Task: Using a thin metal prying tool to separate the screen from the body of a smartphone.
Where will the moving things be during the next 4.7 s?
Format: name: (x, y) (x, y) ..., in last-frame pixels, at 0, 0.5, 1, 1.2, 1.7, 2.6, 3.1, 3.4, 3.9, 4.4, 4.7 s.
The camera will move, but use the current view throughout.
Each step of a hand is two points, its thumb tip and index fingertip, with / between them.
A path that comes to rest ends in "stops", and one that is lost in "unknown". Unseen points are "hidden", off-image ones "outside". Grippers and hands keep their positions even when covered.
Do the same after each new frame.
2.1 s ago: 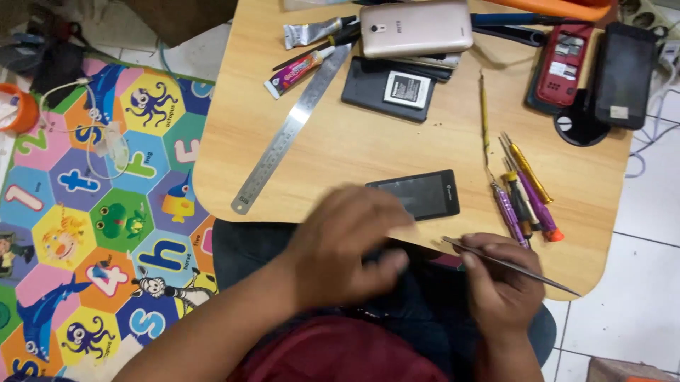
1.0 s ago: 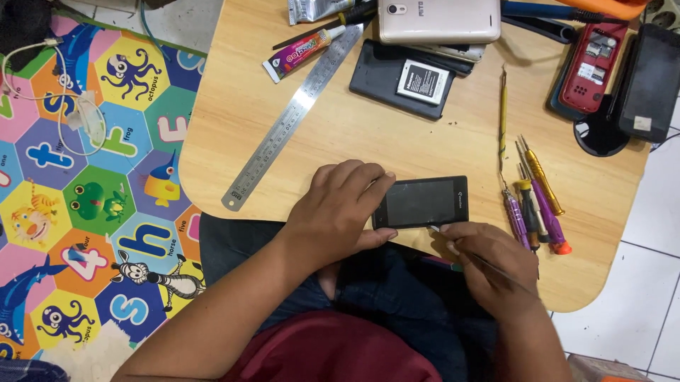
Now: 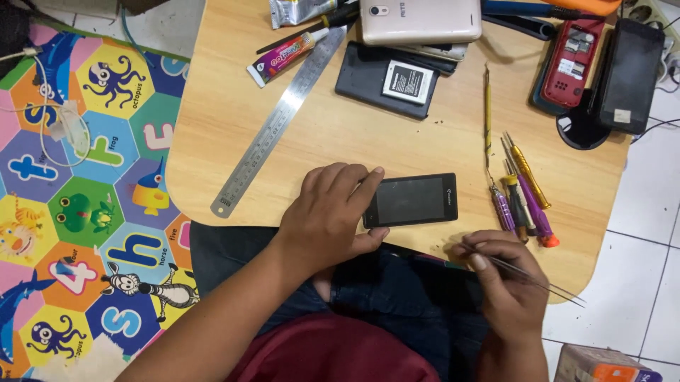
black smartphone with cracked screen: (410, 201) (417, 210) (386, 194) (397, 191) stops
thin metal tweezers: (521, 273) (498, 257) (530, 304) (513, 299) (503, 305) (476, 318) (520, 261) (498, 239) (482, 234) (484, 233) (484, 226)
left hand: (383, 225)/(380, 175) (372, 217)/(388, 186) (403, 152)/(433, 163) (422, 169)/(445, 182) (438, 294)/(450, 279) (421, 302)/(416, 296) (408, 239)/(379, 178) (384, 226)/(379, 178) (382, 222)/(380, 177) stops
right hand: (479, 256)/(482, 250) (490, 281)/(502, 244) (508, 316)/(520, 287) (523, 311)/(503, 283) (507, 309)/(497, 294) (435, 312)/(438, 302) (473, 251)/(485, 254) (463, 221)/(473, 224) (449, 215)/(457, 218) (451, 214)/(460, 219) (455, 209)/(463, 214)

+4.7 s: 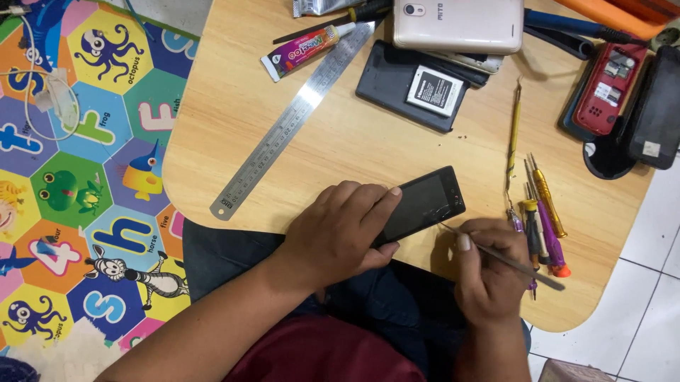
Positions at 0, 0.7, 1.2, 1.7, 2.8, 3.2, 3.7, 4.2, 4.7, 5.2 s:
black smartphone with cracked screen: (415, 207) (413, 205) (414, 205) (415, 206) (417, 207) (416, 207) (416, 206) (415, 207) (417, 204) (449, 235)
thin metal tweezers: (501, 257) (512, 224) (509, 237) (500, 256) (481, 273) (479, 268) (476, 267) (483, 264) (526, 280) (563, 299)
left hand: (393, 236)/(395, 192) (397, 241)/(396, 192) (398, 239)/(396, 192) (399, 239)/(396, 191) (397, 234)/(397, 194) (396, 233)/(397, 194) (396, 234)/(396, 193) (397, 236)/(396, 194) (417, 266)/(382, 216) (402, 226)/(482, 204)
right hand: (472, 235)/(479, 241) (468, 220)/(476, 222) (464, 228)/(472, 228) (448, 233)/(462, 235) (438, 243)/(449, 247) (440, 242)/(453, 247) (434, 241)/(445, 246) (435, 241)/(446, 246) (467, 244)/(479, 249) (516, 268)/(533, 273)

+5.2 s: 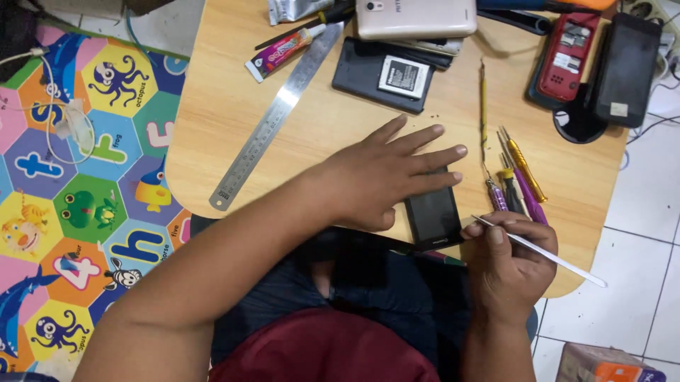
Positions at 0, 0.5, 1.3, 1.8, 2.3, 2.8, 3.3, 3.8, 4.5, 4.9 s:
thin metal tweezers: (539, 250) (519, 281) (486, 301) (482, 295) (480, 281) (471, 269) (466, 262) (446, 282) (445, 279) (439, 278)
left hand: (386, 202)/(455, 171) (406, 234)/(411, 181) (422, 288)/(410, 283) (418, 286)/(408, 282) (397, 227)/(412, 179) (399, 224)/(409, 178) (395, 222)/(406, 177) (399, 220)/(406, 180) (411, 220)/(407, 178) (410, 227)/(407, 178)
right hand: (493, 228)/(510, 230) (469, 263)/(480, 263) (427, 297)/(438, 292) (442, 297)/(446, 287) (456, 257)/(456, 259) (447, 245)/(449, 247) (440, 238)/(437, 241) (432, 256)/(435, 260) (433, 255)/(438, 259) (422, 253)/(426, 259)

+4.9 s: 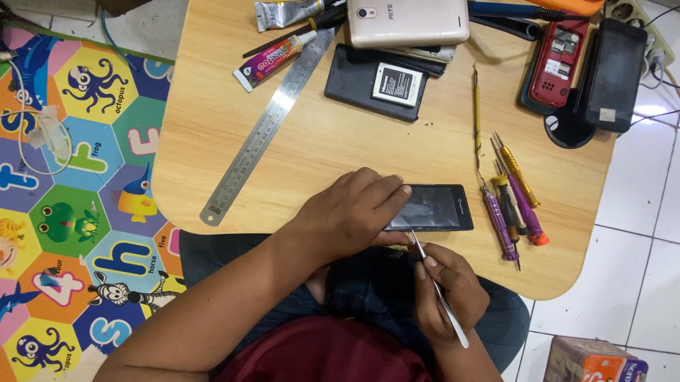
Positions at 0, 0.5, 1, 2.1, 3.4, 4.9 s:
thin metal tweezers: (440, 290) (436, 285) (433, 287) (453, 286) (467, 285) (462, 289)
left hand: (409, 238)/(405, 189) (409, 245)/(406, 192) (405, 237)/(411, 186) (401, 238)/(407, 198) (421, 229)/(428, 204) (403, 235)/(437, 206)
right hand: (422, 264)/(426, 270) (419, 257)/(422, 261) (418, 258)/(419, 258) (443, 259)/(446, 262) (449, 251)/(455, 261) (446, 253)/(451, 267)

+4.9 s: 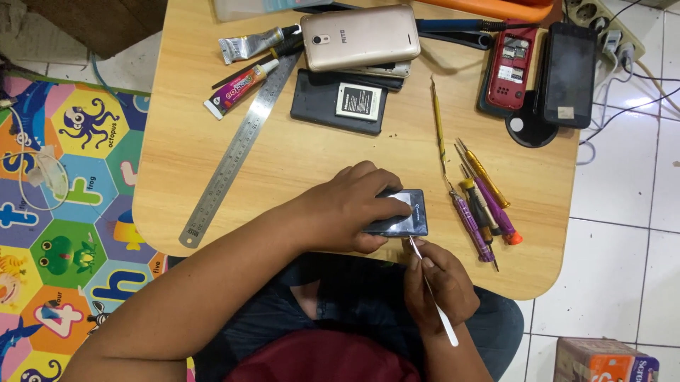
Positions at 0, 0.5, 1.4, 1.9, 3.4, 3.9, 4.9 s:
thin metal tweezers: (432, 291) (448, 283) (454, 293) (469, 271) (469, 247) (463, 255) (461, 263)
left hand: (378, 241)/(406, 211) (386, 239)/(406, 207) (378, 254)/(400, 217) (391, 241)/(397, 217) (354, 227)/(347, 223) (346, 233)/(346, 241) (369, 243)/(368, 246)
right hand: (416, 256)/(421, 269) (423, 246)/(436, 259) (423, 259)/(433, 267) (433, 243)/(439, 254) (429, 224)/(432, 236) (428, 229)/(430, 233) (433, 239)/(435, 239)

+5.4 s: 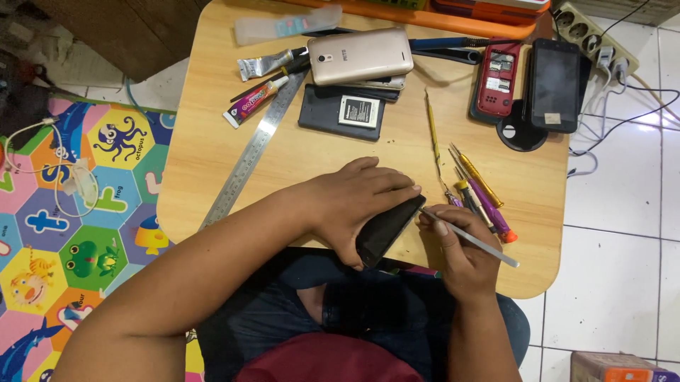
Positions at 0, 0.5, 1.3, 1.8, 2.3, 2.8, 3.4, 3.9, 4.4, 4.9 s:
black smartphone with cracked screen: (388, 230) (388, 224) (391, 218) (393, 211) (391, 212) (390, 222) stops
thin metal tweezers: (470, 238) (438, 272) (434, 284) (429, 287) (470, 266) (459, 287) (448, 292) (432, 297) (430, 296) (451, 274)
left hand: (353, 271)/(416, 191) (358, 265)/(414, 186) (367, 264)/(413, 178) (373, 258)/(412, 175) (360, 238)/(418, 198) (363, 252)/(400, 207) (371, 256)/(402, 204) (374, 255)/(403, 205) (372, 255)/(404, 204) (382, 247)/(401, 202)
right hand: (436, 219)/(439, 218) (413, 251)/(411, 244) (405, 265)/(399, 259) (400, 267)/(394, 261) (436, 255)/(432, 248) (430, 265)/(425, 256) (423, 268)/(419, 258) (414, 270)/(412, 261) (412, 273)/(409, 261) (425, 260)/(416, 250)

